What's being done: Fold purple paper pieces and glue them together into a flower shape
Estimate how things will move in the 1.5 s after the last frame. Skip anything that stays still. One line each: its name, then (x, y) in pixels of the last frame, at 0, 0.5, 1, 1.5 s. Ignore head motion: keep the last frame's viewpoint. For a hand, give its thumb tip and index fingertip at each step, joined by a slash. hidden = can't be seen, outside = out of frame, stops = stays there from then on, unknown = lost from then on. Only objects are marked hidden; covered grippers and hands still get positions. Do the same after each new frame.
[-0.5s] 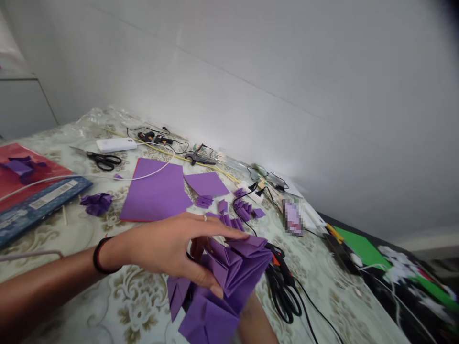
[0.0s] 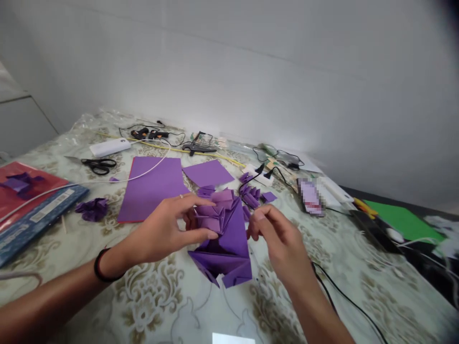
folded purple paper flower: (222, 239) (297, 206) (254, 231) (239, 218)
left hand: (219, 234)/(217, 210) (304, 206)/(288, 173) (261, 221)/(263, 192) (241, 214)/(256, 181)
right hand: (250, 208)/(250, 220) (301, 189)/(290, 179) (263, 216)/(251, 187) (250, 205)/(248, 185)

